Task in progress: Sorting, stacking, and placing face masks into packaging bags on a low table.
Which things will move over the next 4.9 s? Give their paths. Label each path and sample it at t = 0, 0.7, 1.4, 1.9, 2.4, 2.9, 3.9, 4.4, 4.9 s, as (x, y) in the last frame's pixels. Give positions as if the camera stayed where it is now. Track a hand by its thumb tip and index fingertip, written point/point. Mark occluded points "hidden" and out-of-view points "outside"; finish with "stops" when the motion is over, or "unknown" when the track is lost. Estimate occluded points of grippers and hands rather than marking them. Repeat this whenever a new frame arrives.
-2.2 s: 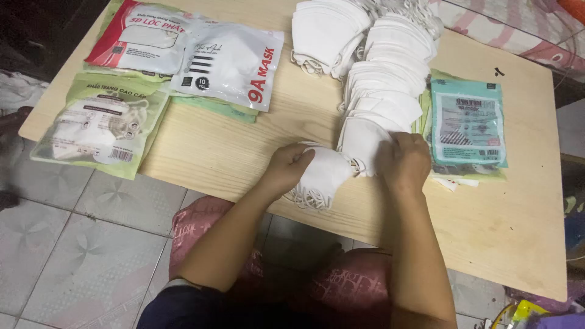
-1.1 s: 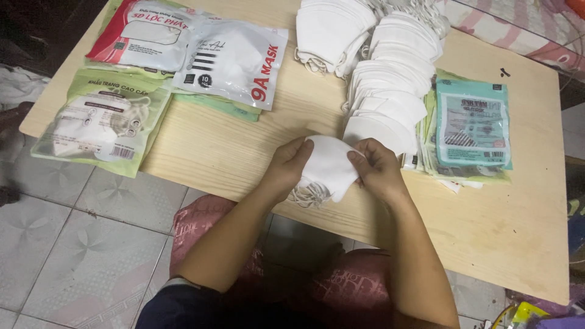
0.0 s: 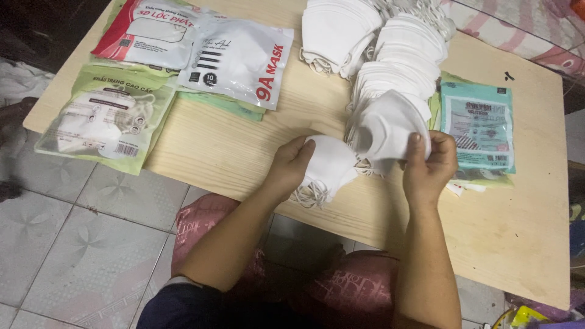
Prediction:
white face mask: (391, 128) (336, 165) hidden hidden hidden hidden hidden hidden hidden
white face mask: hidden hidden (376, 137) (392, 132) (335, 166) hidden hidden hidden hidden
white face mask: hidden hidden hidden hidden hidden (376, 130) (383, 132) (334, 167) hidden
right hand: (420, 133)/(425, 134) (353, 157)/(356, 158) (384, 146)/(412, 123) (417, 132)/(427, 131) (348, 160)/(353, 156) (369, 141)/(376, 131) (410, 132)/(412, 131) (346, 158)/(347, 157) (375, 141)/(399, 119)

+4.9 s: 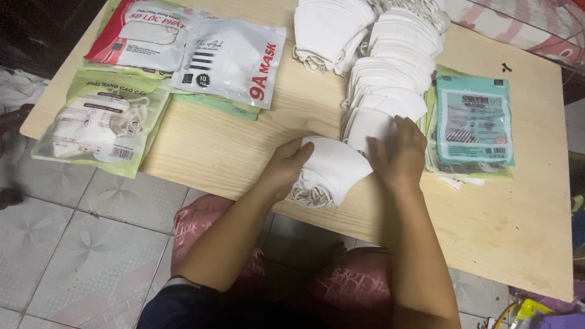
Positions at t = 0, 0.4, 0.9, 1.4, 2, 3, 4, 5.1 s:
white face mask: (369, 132) (369, 132) (387, 127) (338, 168) hidden hidden hidden hidden
left hand: (308, 144)/(316, 142) (308, 145)/(317, 143) (309, 146)/(317, 142) (307, 143)/(317, 141) (310, 148)/(318, 142) (307, 149)/(320, 145) (309, 149)/(311, 146) (318, 150)/(327, 144)
right hand: (373, 140)/(396, 118) (374, 146)/(398, 117) (409, 132)/(414, 129) (350, 156)/(353, 157) (381, 135)/(392, 125) (406, 131)/(407, 132) (378, 144)/(404, 119) (404, 130)/(407, 130)

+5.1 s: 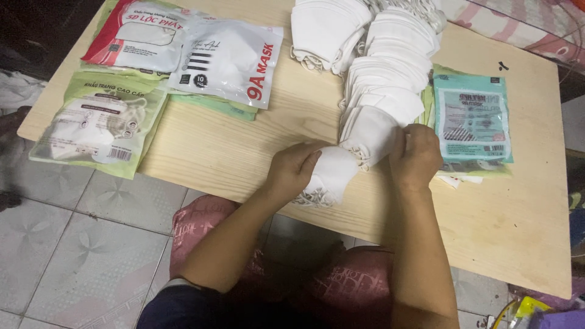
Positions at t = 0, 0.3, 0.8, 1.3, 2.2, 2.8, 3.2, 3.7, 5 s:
white face mask: (373, 133) (392, 122) (341, 166) hidden hidden hidden hidden hidden hidden
white face mask: hidden hidden hidden (370, 127) (391, 124) (334, 169) hidden hidden hidden
white face mask: hidden hidden hidden hidden hidden hidden (367, 129) (391, 121) hidden
left hand: (316, 151)/(326, 144) (308, 146)/(318, 139) (305, 142)/(318, 139) (309, 146)/(320, 141) (306, 146)/(317, 142) (306, 146)/(316, 141) (307, 147)/(315, 143) (310, 152)/(315, 142) (307, 149)/(313, 129)
right hand: (403, 130)/(406, 130) (434, 125)/(438, 128) (363, 149)/(365, 146) (377, 137)/(378, 136) (425, 126)/(432, 125) (355, 154)/(357, 153) (374, 145)/(397, 118) (417, 126)/(424, 124) (391, 139)/(419, 115)

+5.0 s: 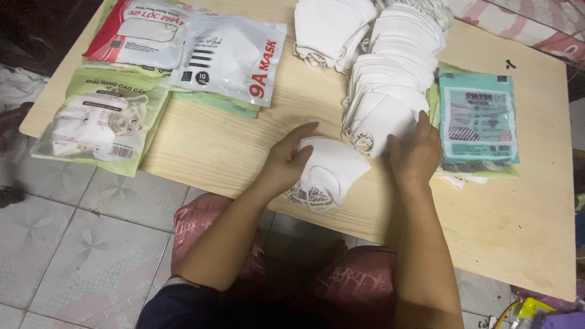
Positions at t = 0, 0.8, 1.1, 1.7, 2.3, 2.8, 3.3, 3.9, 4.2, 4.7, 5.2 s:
small stack of white face masks: (329, 171) (315, 179) (325, 174) (327, 177) (326, 160) (326, 161) (320, 157) (329, 165) (326, 165) (327, 164) (318, 156)
white face mask: (384, 124) (349, 164) (329, 169) hidden hidden hidden hidden hidden hidden hidden hidden
white face mask: hidden hidden hidden hidden hidden (375, 139) (378, 143) (335, 165) (330, 164) hidden hidden
left hand: (310, 148)/(315, 127) (312, 146)/(320, 150) (312, 153)/(313, 154) (310, 153)/(314, 145) (310, 149)/(316, 142) (308, 144)/(318, 145) (304, 142)/(313, 139) (306, 142)/(317, 139) (308, 146)/(320, 144) (307, 146)/(320, 145) (300, 139)/(311, 135)
right hand: (394, 138)/(422, 114) (370, 149)/(373, 145) (348, 159)/(351, 153) (329, 160)/(329, 143) (388, 135)/(396, 114) (390, 139)/(395, 128) (396, 137)/(400, 130) (345, 160)/(351, 137) (343, 157)/(349, 141) (382, 150)/(403, 125) (392, 146)/(400, 141)

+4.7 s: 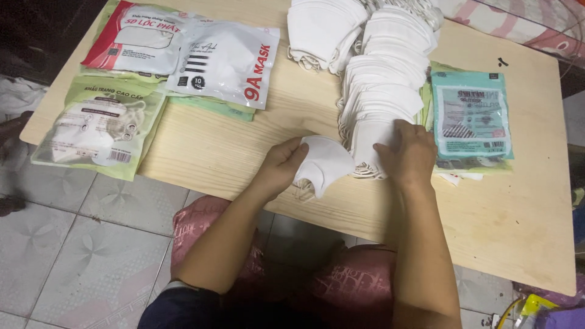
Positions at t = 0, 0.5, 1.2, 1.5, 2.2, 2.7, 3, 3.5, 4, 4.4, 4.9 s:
small stack of white face masks: (323, 164) (314, 156) (321, 168) (322, 165) (320, 164) (308, 160) (319, 168) stops
white face mask: (371, 143) (372, 148) (327, 169) hidden hidden hidden hidden hidden hidden hidden hidden
white face mask: hidden hidden hidden hidden (370, 143) (347, 159) (326, 168) hidden hidden hidden hidden
left hand: (302, 146)/(315, 145) (295, 140)/(306, 135) (305, 147)/(317, 144) (306, 147)/(317, 149) (303, 148)/(314, 144) (298, 142)/(309, 137) (299, 140)/(312, 139) stops
right hand: (378, 149)/(398, 123) (386, 144)/(394, 139) (333, 160)/(336, 152) (361, 144)/(365, 134) (383, 145)/(395, 129) (365, 153)/(366, 146) (335, 159)/(338, 156) (367, 140)/(367, 131) (382, 146)/(405, 131) (384, 147)/(405, 133) (385, 146)/(397, 136)

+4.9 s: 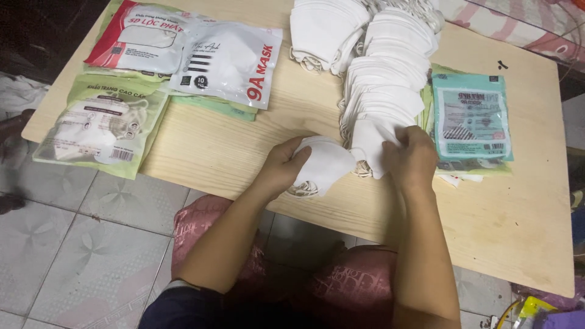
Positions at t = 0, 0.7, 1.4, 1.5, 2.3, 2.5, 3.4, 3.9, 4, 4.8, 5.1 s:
small stack of white face masks: (322, 165) (322, 165) (310, 167) (317, 167) (318, 159) (306, 162) (324, 167) (319, 166) (310, 166) (326, 171) (324, 171)
white face mask: (373, 143) (374, 141) (344, 163) (335, 164) hidden hidden hidden hidden hidden hidden hidden
white face mask: hidden hidden hidden hidden (388, 130) (346, 162) hidden hidden hidden hidden hidden
white face mask: hidden hidden hidden hidden hidden hidden (376, 136) (378, 133) (354, 156) hidden hidden
left hand: (308, 148)/(314, 141) (306, 147)/(315, 142) (301, 145)/(309, 137) (300, 142)/(309, 135) (300, 141)/(308, 136) (300, 140)/(308, 136) (307, 149)/(315, 142) (304, 145)/(312, 138) (305, 144)/(313, 136) (314, 159)/(323, 145) (313, 159)/(320, 145)
right hand: (386, 147)/(398, 137) (391, 145)/(406, 129) (360, 148)/(366, 141) (349, 154)/(355, 146) (425, 127)/(425, 126) (366, 146)/(366, 144) (387, 147)/(409, 122) (395, 135)/(402, 134) (370, 153)/(375, 148) (377, 143)/(394, 130) (383, 150)/(406, 123)

